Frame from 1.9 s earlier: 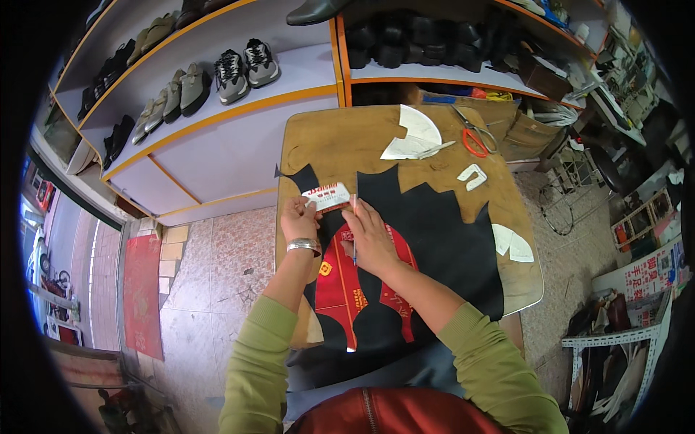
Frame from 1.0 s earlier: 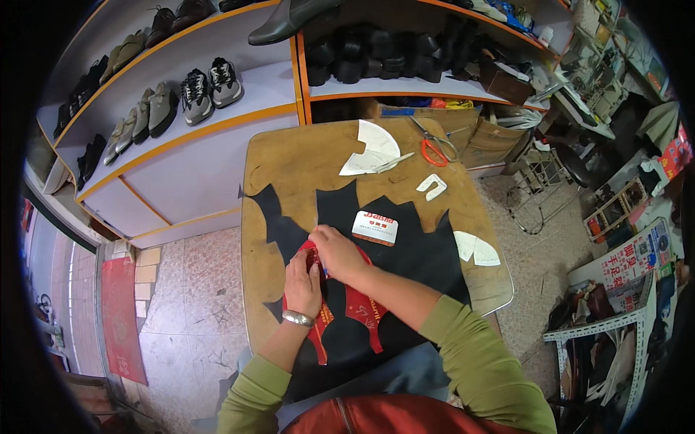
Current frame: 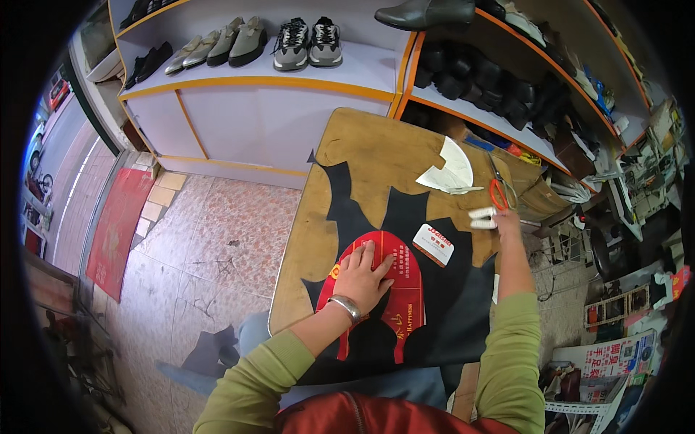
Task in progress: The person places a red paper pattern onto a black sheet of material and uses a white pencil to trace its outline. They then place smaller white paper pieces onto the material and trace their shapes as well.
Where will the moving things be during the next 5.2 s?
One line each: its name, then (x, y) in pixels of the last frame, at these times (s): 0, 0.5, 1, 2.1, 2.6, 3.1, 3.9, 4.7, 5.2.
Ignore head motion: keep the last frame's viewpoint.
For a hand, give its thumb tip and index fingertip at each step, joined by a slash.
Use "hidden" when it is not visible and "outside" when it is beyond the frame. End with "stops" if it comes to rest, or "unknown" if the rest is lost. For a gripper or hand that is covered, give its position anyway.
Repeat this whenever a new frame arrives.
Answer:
red paper shoe pattern: (384, 276) (383, 278) (370, 284) (357, 270) stops
small white U-shaped paper pattern: (484, 218) (342, 221) (339, 219) (343, 214) (339, 188) (343, 202) (343, 214) stops
thin marking pen with blue tip: (353, 222) (350, 200) (368, 235) (362, 239) (368, 235) (370, 234) (365, 235) (368, 234) (368, 242)
left hand: (391, 280)/(391, 254) (380, 282)/(380, 256) (372, 284)/(372, 263) (333, 244)/(327, 212) (320, 203)/(320, 188) (333, 225)/(337, 222) (342, 248)/(347, 238) (352, 274)/(346, 242) (329, 253)/(343, 238)
right hand: (494, 216)/(498, 213) (337, 204)/(339, 201) (358, 228)/(355, 219) (352, 240)/(348, 225) (356, 232)/(356, 215) (360, 230)/(357, 218) (357, 231)/(353, 222) (359, 229)/(354, 221) (359, 239)/(358, 230)

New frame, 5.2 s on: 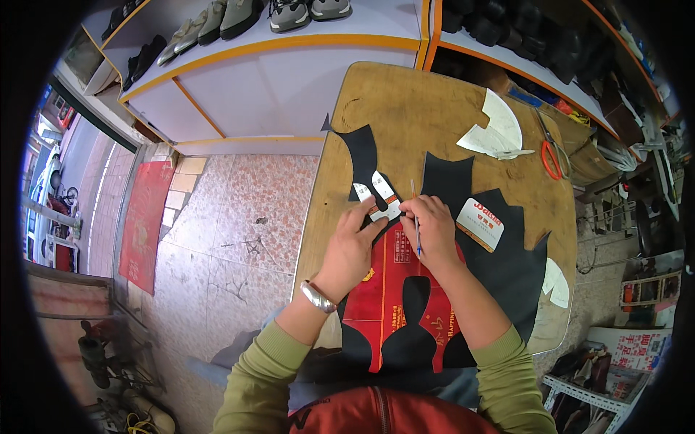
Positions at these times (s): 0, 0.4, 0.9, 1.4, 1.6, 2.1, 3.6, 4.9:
left hand: (368, 236)/(385, 218) (365, 222)/(374, 211) (371, 220)/(363, 196) (375, 225)/(371, 199) (376, 226)/(372, 200) (377, 229)/(379, 207) (381, 246)/(386, 222) (379, 247)/(387, 228)

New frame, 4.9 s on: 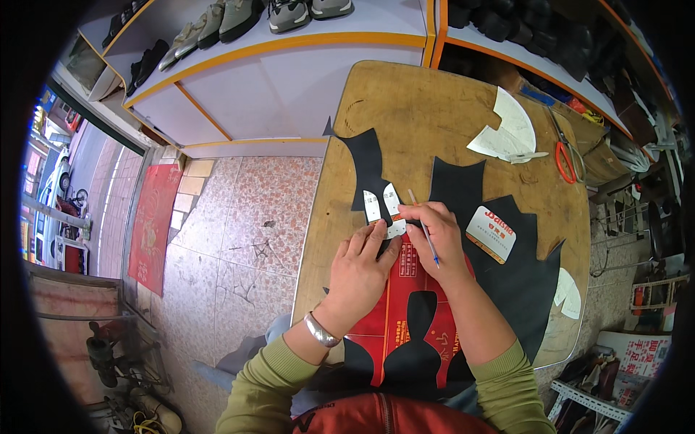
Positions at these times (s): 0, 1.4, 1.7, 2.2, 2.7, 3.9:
thin marking pen with blue tip: (426, 230) (423, 228) (425, 230) (420, 231) (412, 236) (418, 235)
left hand: (385, 258)/(393, 238) (389, 235)/(397, 228) (390, 236)/(398, 231) (391, 238)/(399, 226) (356, 204)/(350, 191) (368, 200)/(364, 194)
right hand: (412, 226)/(403, 210) (412, 227)/(403, 212) (413, 226)/(405, 213) (407, 229)/(401, 215) (399, 231)/(396, 224) (403, 230)/(400, 221)

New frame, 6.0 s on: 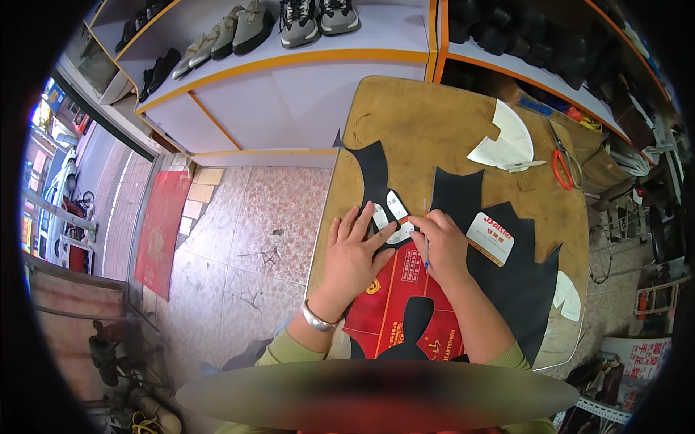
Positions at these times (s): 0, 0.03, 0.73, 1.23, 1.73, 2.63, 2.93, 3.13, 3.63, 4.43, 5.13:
left hand: (388, 249)/(392, 224) (387, 248)/(391, 225) (379, 244)/(388, 228) (381, 245)/(389, 231) (382, 245)/(389, 231) (381, 247)/(392, 232) (392, 256)/(393, 233) (397, 257)/(395, 233) (398, 260)/(395, 233) (383, 246)/(393, 232) (405, 260)/(400, 234)

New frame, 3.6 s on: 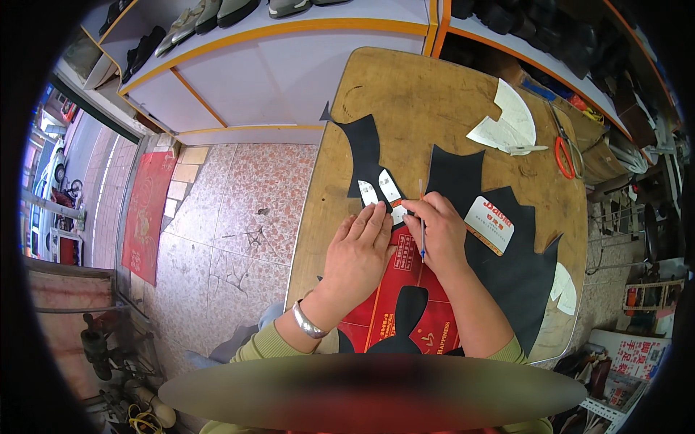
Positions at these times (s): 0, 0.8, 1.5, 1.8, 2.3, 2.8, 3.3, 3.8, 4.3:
red paper shoe pattern: (400, 278) (400, 278) (400, 278) (400, 278) (422, 289) (422, 279) (418, 274) (413, 272) (412, 271)
thin marking pen with blue tip: (422, 229) (419, 226) (423, 223) (438, 211) (455, 338) (435, 343) (438, 346) (443, 349) (448, 352)
left hand: (390, 246)/(388, 216) (374, 230)/(386, 215) (398, 246)/(393, 217) (403, 244)/(397, 216) (402, 235)/(394, 212) (409, 242)/(413, 213) (393, 236)/(393, 215) (388, 237)/(404, 217) (371, 235)/(394, 214)
right hand: (406, 218)/(405, 203) (406, 216)/(404, 204) (409, 208)/(407, 202) (424, 201)/(421, 191) (424, 352)/(439, 317) (427, 366)/(421, 342) (433, 356)/(425, 338) (437, 356)/(427, 341) (442, 353)/(433, 341)

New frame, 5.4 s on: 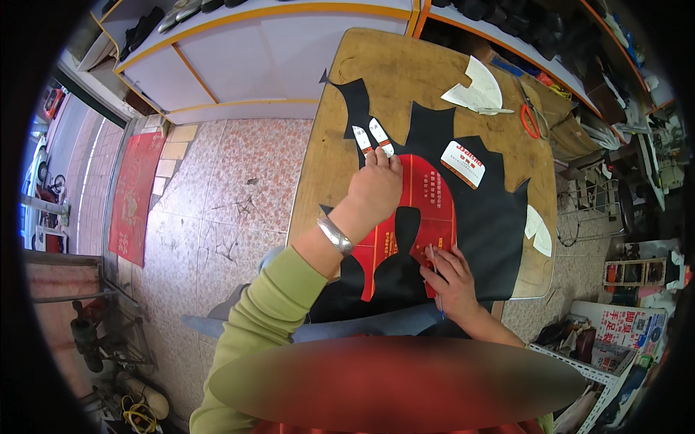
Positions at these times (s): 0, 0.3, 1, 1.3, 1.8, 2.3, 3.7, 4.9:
white card pattern with red lettering: (463, 164) (463, 164) (466, 158) (472, 143) stops
thin marking pen with blue tip: (435, 282) (435, 282) (458, 208) (427, 167) (388, 150) (388, 155) (405, 140) (392, 139)
left hand: (393, 181)/(388, 155) (411, 194)/(394, 159) (412, 196)/(394, 160) (412, 197)/(389, 160) (409, 198)/(389, 162) (404, 201)/(390, 166) (406, 202)/(387, 162) (407, 194)/(389, 159)

